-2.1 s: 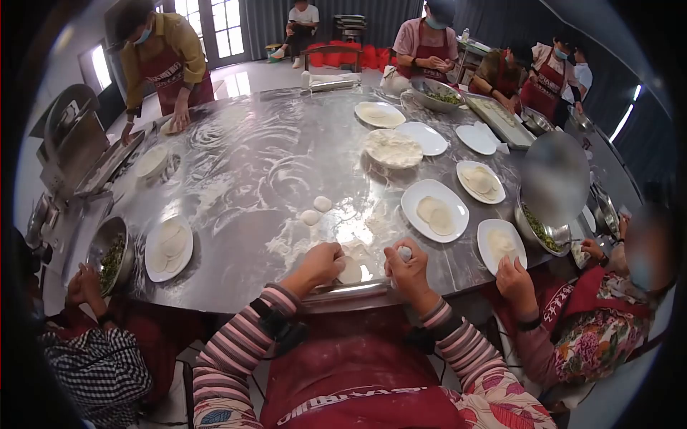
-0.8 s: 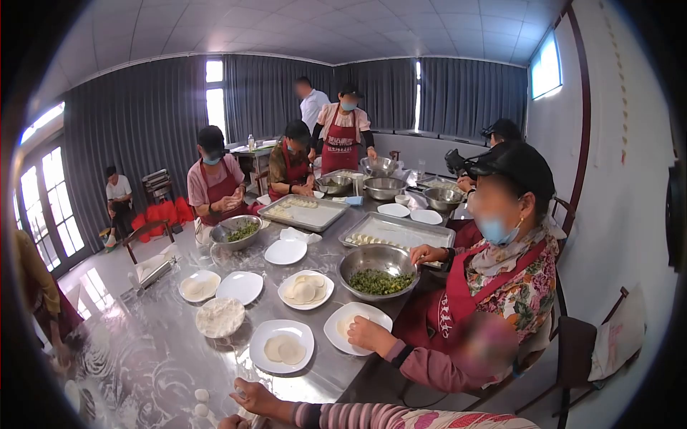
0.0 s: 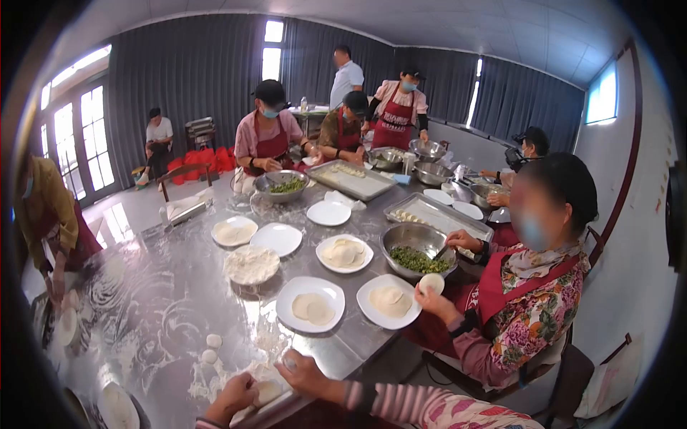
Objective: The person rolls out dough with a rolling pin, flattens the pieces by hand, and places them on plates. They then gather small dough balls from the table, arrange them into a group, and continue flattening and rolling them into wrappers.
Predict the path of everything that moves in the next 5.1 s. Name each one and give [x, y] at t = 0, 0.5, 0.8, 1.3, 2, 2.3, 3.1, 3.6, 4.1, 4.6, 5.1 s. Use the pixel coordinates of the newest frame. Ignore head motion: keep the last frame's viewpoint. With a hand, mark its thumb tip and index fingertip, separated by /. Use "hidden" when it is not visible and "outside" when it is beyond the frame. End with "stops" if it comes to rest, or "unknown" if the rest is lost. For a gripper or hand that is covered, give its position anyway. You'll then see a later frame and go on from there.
steel rolling pin with handle: [274, 406] [265, 413] [251, 392] [271, 410] [268, 413] [266, 413] [263, 405] [272, 409] [273, 414] stops
flat round dough wrapper: [265, 393] [272, 385] [264, 367] [271, 368] [307, 308] stops
small dough piece: [214, 341] [214, 341] [214, 341] [214, 341] hidden hidden [254, 389] [264, 391] stops
left hand: [256, 388]/[253, 386] [251, 383]/[252, 380] [253, 375]/[252, 376] [266, 359]/[265, 357] [219, 339]/[209, 333] [219, 342]/[208, 338] [252, 389]/[250, 385] [258, 386]/[253, 385] stops
right hand: [275, 364]/[278, 360] [282, 367]/[289, 364] [249, 341]/[254, 337] [285, 374]/[294, 373] [284, 372]/[291, 367] [286, 369]/[292, 367] [273, 354]/[279, 353] [276, 362]/[279, 357] stops

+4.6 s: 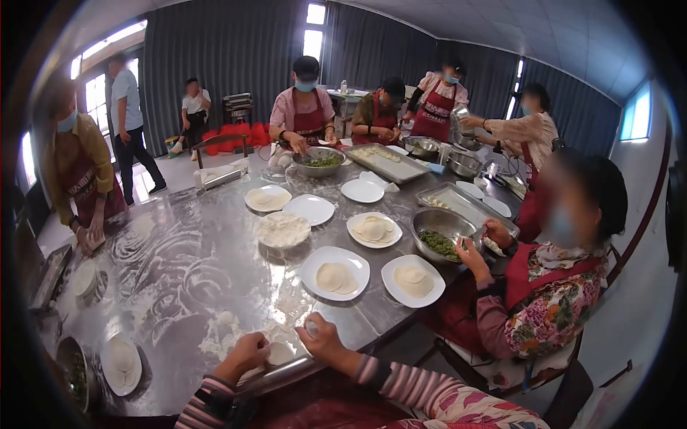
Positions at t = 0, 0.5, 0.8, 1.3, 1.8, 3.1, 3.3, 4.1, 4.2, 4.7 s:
steel rolling pin with handle: [281, 373] [276, 374] [269, 359] [270, 358] [270, 357] [284, 374] [301, 366] [276, 379] [277, 376] [271, 367]
small dough piece: [278, 353] [276, 352] [278, 339] [283, 334] [284, 333] [291, 344] [332, 276] [343, 265] stops
small dough piece: [224, 319] [224, 319] [224, 319] [224, 319] [224, 319] [224, 319] [224, 319] [245, 319] [248, 319] [268, 349]
left hand: [270, 351]/[267, 350] [267, 350]/[267, 349] [272, 342]/[270, 340] [275, 340]/[273, 339] [273, 339]/[272, 337] [292, 325]/[290, 329] [311, 275]/[311, 278] [243, 318]/[234, 314] [256, 328]/[249, 324] [267, 348]/[265, 346]
right hand: [294, 327]/[302, 320] [294, 325]/[303, 319] [281, 308]/[288, 303] [283, 309]/[290, 304] [280, 304]/[287, 300] [304, 337]/[314, 331] [304, 336]/[312, 331] [307, 339]/[316, 336] [305, 335]/[313, 331] [289, 314]/[295, 311]

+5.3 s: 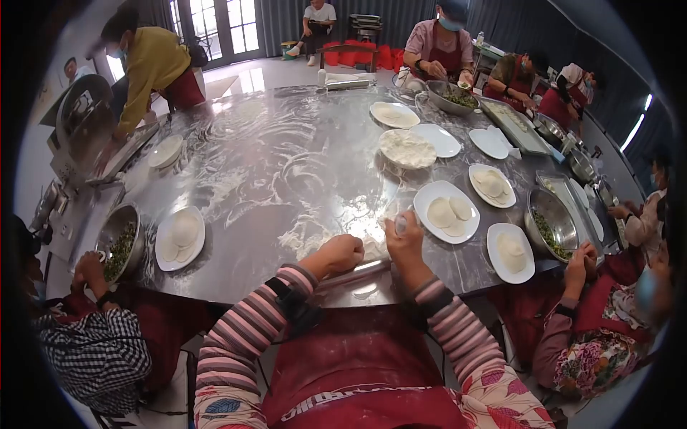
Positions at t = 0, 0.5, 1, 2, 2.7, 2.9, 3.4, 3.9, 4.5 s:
steel rolling pin with handle: [352, 273] [352, 278] [350, 282] [353, 291] [352, 270] [355, 278] [362, 293] [352, 295] [335, 272]
small dough piece: [369, 251] [367, 261] [366, 266] [367, 268] [367, 252] [367, 263] [420, 227] [443, 213] [443, 213]
left hand: [357, 258]/[356, 256] [357, 258]/[356, 256] [361, 258]/[358, 256] [356, 261]/[355, 258] [356, 256]/[355, 256] [357, 258]/[353, 258] [424, 213]/[421, 211] [338, 223]/[336, 222] [396, 333]/[403, 304]
right hand: [391, 223]/[400, 220] [393, 229]/[402, 227] [396, 236]/[406, 234] [400, 249]/[409, 247] [391, 219]/[399, 217] [393, 234]/[404, 231] [404, 264]/[416, 262] [401, 261]/[412, 257] [373, 206]/[386, 201]

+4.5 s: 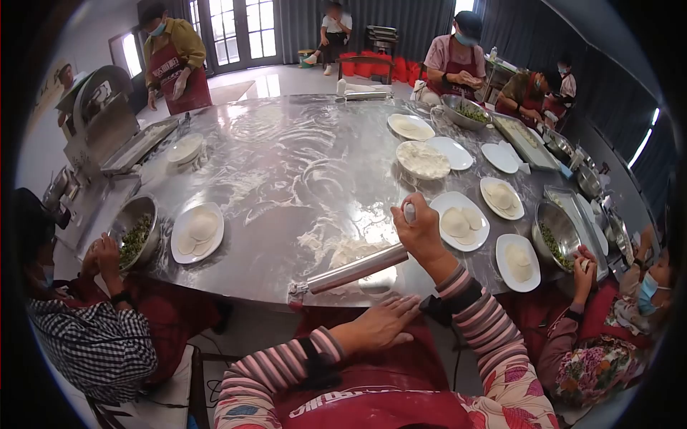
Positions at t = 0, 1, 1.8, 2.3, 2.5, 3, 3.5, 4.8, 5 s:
steel rolling pin with handle: [357, 269] [360, 294] [362, 291] [361, 294] [358, 287] stops
left hand: [409, 332]/[417, 305] [350, 281]/[372, 278] [320, 194]/[307, 184] [359, 223]/[365, 210] [310, 198]/[312, 183] [293, 256]/[277, 241] [297, 204]/[295, 206] [291, 251]/[285, 233] [292, 243]/[284, 230]
right hand: [395, 210]/[407, 205] [420, 264]/[429, 263] [416, 256]/[427, 252] [418, 258]/[429, 257] [415, 259]/[428, 249] [468, 259]/[469, 249] [381, 244]/[390, 221] [434, 286]/[440, 269] [432, 287]/[440, 268]

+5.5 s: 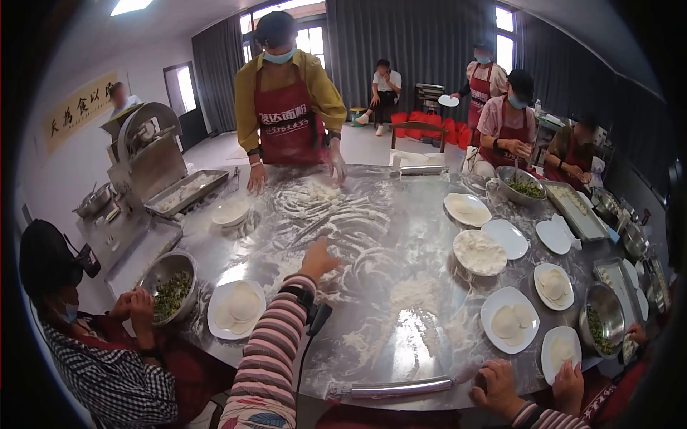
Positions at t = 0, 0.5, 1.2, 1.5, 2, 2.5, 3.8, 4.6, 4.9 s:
steel rolling pin with handle: [401, 388] [401, 388] [401, 388] [401, 388] [401, 388] [401, 388] [401, 388] [392, 419] [400, 387]
left hand: [341, 262]/[323, 240] [331, 255]/[314, 236] [340, 254]/[329, 236] [346, 274]/[319, 251] [369, 302]/[363, 278] [407, 342]/[417, 329] [328, 344]/[324, 334] [300, 338]/[304, 329] [296, 328]/[300, 320]
right hand: [474, 392]/[482, 375] [474, 390]/[483, 371] [476, 386]/[482, 364] [474, 388]/[481, 369] [476, 386]/[484, 368] [476, 385]/[484, 368] [480, 389]/[489, 375] outside [462, 385]/[465, 373]

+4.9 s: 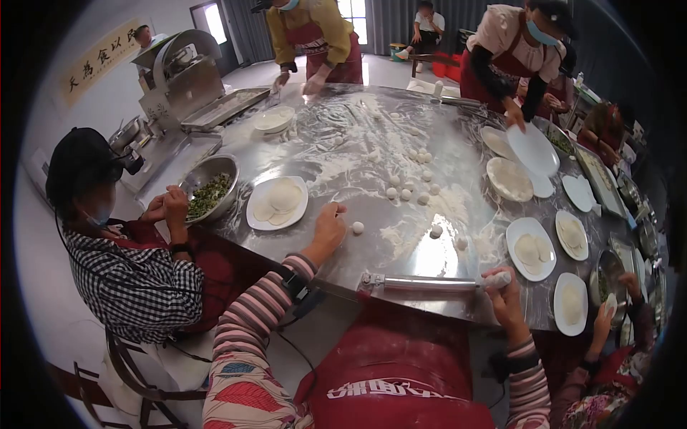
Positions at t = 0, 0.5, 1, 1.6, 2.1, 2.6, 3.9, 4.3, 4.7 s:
steel rolling pin with handle: [429, 284] [432, 283] [428, 280] [440, 278] [440, 277] [442, 278] [429, 286] [429, 288] [428, 292]
small dough ball: [436, 231] [436, 231] [436, 231] [436, 231] [436, 231] [436, 231] [436, 231] [436, 231] [418, 226]
left hand: [336, 217]/[341, 210] [391, 212]/[371, 189] [383, 222]/[370, 204] [419, 293]/[419, 269] [420, 294]/[419, 272] [422, 293]/[421, 272] [380, 218]/[368, 193] [413, 232]/[413, 217] [415, 237]/[415, 232]
right hand: [488, 288]/[492, 275] [485, 280]/[494, 271] [489, 294]/[501, 280] [522, 283]/[521, 279] [525, 264]/[522, 261] [530, 269]/[526, 265] [486, 277]/[497, 272] [485, 282]/[498, 276] [485, 289]/[500, 284]

